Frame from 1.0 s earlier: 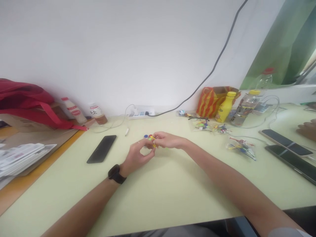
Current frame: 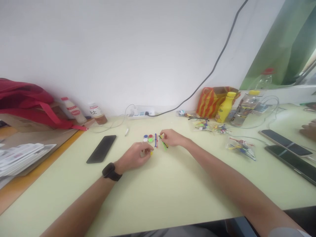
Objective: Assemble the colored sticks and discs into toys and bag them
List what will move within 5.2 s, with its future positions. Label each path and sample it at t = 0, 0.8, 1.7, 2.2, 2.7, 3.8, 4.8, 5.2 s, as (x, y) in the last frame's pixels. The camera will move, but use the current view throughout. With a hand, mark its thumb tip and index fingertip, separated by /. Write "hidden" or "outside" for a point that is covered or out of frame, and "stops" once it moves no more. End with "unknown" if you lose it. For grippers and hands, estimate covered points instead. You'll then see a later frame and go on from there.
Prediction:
yellow disc: (152, 153) (148, 148) hidden hidden (146, 147) hidden (147, 145) (147, 146)
bunch of colored sticks: (160, 140) (157, 141) (154, 141) (152, 142) stops
left hand: (149, 154)/(154, 153) (150, 149)/(152, 148) (150, 147)/(151, 135) (150, 148)/(152, 136) (149, 150)/(150, 135) (150, 147)/(152, 137) stops
right hand: (163, 141)/(160, 137) (160, 143)/(155, 140) (159, 143)/(154, 141) (153, 145)/(149, 143) (158, 144)/(151, 140) (153, 146)/(150, 144) (156, 144)/(149, 142) (154, 145)/(149, 141)

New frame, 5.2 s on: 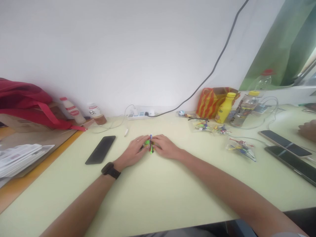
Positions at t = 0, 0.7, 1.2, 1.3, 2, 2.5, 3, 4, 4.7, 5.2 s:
clear plastic bag: (203, 126) (201, 128) (191, 135) (188, 137) (186, 120) (198, 113) hidden hidden hidden hidden
yellow disc: hidden hidden hidden hidden (176, 143) (176, 143) (171, 143) (159, 122) (161, 132) (158, 138)
yellow stick: hidden hidden hidden hidden hidden (169, 147) (172, 140) (162, 122) (166, 132) (166, 144)
left hand: (149, 146)/(152, 137) (135, 134)/(139, 132) (143, 137)/(144, 132) (146, 136)/(149, 133) unknown
right hand: (154, 146)/(149, 142) (198, 120)/(201, 121) (193, 134)/(199, 132) (191, 135)/(192, 132) (189, 120)/(190, 120) (205, 113)/(202, 113) (191, 119)/(189, 119) (165, 125)/(165, 125) (168, 132)/(168, 134) (178, 147)/(175, 146)

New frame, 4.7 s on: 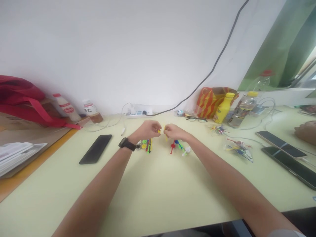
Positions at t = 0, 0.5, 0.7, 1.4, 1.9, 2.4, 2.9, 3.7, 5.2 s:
yellow disc: (159, 131) (156, 138) stops
red disc: (173, 145) (172, 143) (170, 137) (163, 124) (160, 137) stops
blue disc: (176, 142) (176, 142) (176, 142) (176, 142) (176, 141) (173, 133) (164, 123) (155, 144) hidden
yellow stick: (164, 132) (164, 144) stops
red stick: (172, 148) (170, 147) (168, 137) (164, 124) (167, 139) stops
blue stick: (176, 141) (176, 141) (176, 141) (176, 141) (175, 140) (172, 133) (165, 128) (171, 141) (171, 141)
green stick: (181, 148) (181, 148) (181, 148) (181, 148) (181, 148) (181, 148) (181, 148) (181, 148) (169, 140)
left hand: (159, 135)/(160, 130) (156, 140)/(157, 138) (158, 137)/(159, 132) (168, 129)/(165, 128) (162, 140)/(163, 139) (163, 139)/(163, 136) (167, 127)/(167, 124) (155, 147)/(156, 144) (162, 146)/(163, 143)
right hand: (166, 132)/(166, 134) (175, 147)/(172, 146) (172, 141)/(171, 140) (165, 127)/(164, 126) (176, 141)/(174, 137) (171, 134)/(171, 133) (165, 125)/(165, 123) (180, 144)/(175, 142) (166, 137)/(167, 133)

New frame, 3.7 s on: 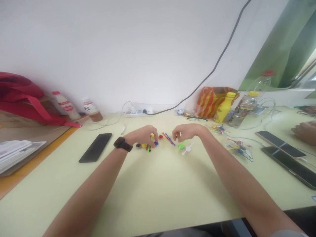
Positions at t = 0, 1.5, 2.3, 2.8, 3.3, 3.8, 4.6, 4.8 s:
green disc: (181, 146) hidden (159, 138) (161, 140) stops
white disc: (188, 149) (188, 149) (186, 146) (180, 139) (176, 137) (172, 134) (163, 131) (162, 134)
green stick: (181, 147) (170, 139) stops
white stick: (187, 149) (187, 149) (183, 146) (179, 139) (176, 137) (172, 135) (170, 125) (169, 128)
left hand: (155, 147)/(156, 143) (162, 145)/(163, 143) (162, 142)/(162, 138) (161, 144)/(163, 138) (157, 143)/(160, 134) (162, 141)/(164, 133) (166, 137)/(165, 136) (162, 147)/(163, 146)
right hand: (180, 143)/(176, 142) (166, 136)/(167, 132) (189, 153)/(186, 147) (185, 143)/(182, 142) (180, 141)/(179, 139) (175, 139)/(173, 138) (166, 129)/(166, 127) (164, 135)/(165, 131)

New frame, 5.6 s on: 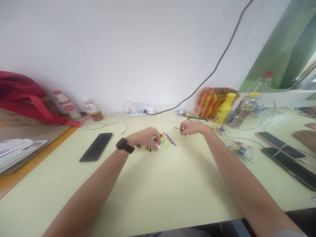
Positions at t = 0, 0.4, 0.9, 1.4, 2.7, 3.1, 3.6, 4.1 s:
black disc: (182, 130) (176, 121) (167, 121) (162, 128) (162, 145) stops
black stick: (179, 129) (175, 121) (168, 123) (171, 118) hidden hidden hidden hidden
left hand: (157, 150)/(159, 146) (160, 145)/(160, 140) (169, 125)/(168, 118) (166, 131)/(164, 130) (157, 148)/(159, 143) (162, 149)/(162, 147) (163, 146)/(163, 144) (159, 148)/(162, 138)
right hand: (182, 135)/(182, 132) (176, 125)/(175, 123) (168, 124)/(168, 122) (170, 124)/(167, 124) (168, 142)/(166, 137) (168, 142)/(165, 136) (166, 141)/(164, 137) (166, 141)/(162, 136)

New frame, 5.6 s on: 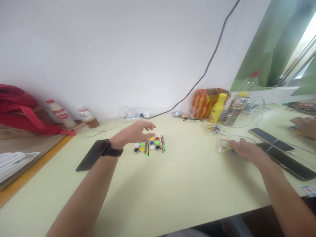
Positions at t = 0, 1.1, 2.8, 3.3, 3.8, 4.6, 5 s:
clear bag of toy parts: (228, 147) (179, 130) hidden hidden hidden hidden hidden
red stick and disc toy: hidden hidden (175, 135) hidden hidden (186, 133) (189, 129)
left hand: (156, 135)/(155, 130) (157, 140)/(156, 136) unknown
right hand: (231, 142)/(235, 145) (181, 122)/(176, 121) (172, 130)/(171, 125) unknown

